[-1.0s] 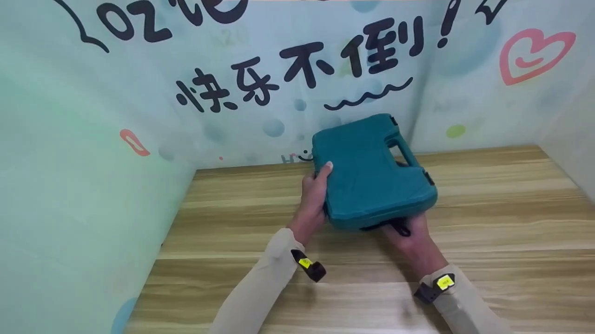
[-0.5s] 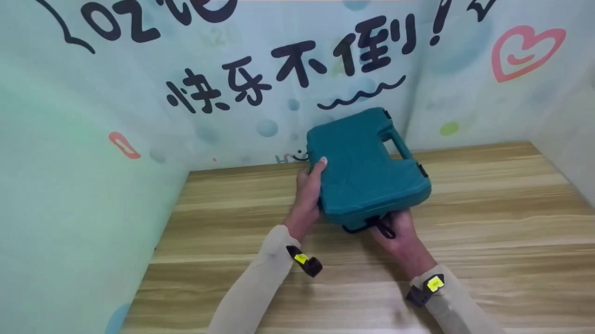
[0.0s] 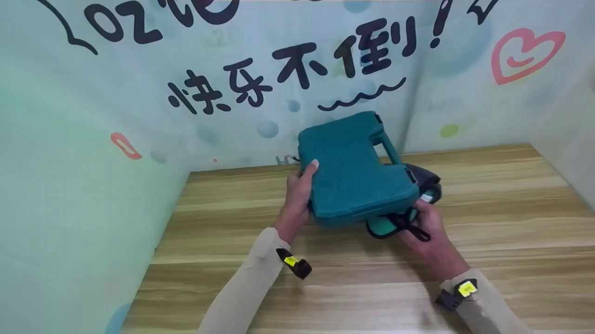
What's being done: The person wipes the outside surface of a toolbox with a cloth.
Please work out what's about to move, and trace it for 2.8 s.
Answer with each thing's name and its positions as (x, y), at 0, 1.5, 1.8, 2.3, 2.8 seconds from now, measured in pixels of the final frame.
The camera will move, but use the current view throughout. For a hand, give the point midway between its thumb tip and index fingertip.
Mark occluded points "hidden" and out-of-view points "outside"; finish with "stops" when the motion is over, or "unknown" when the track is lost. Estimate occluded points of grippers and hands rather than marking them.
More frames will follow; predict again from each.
teal plastic toolbox: (356, 169) (341, 183) (338, 210) (338, 225) (338, 225)
dark gray folded cloth: hidden (427, 192) (465, 180) (457, 200) (458, 201)
left hand: (310, 156) (298, 168) (298, 191) (300, 205) (300, 208)

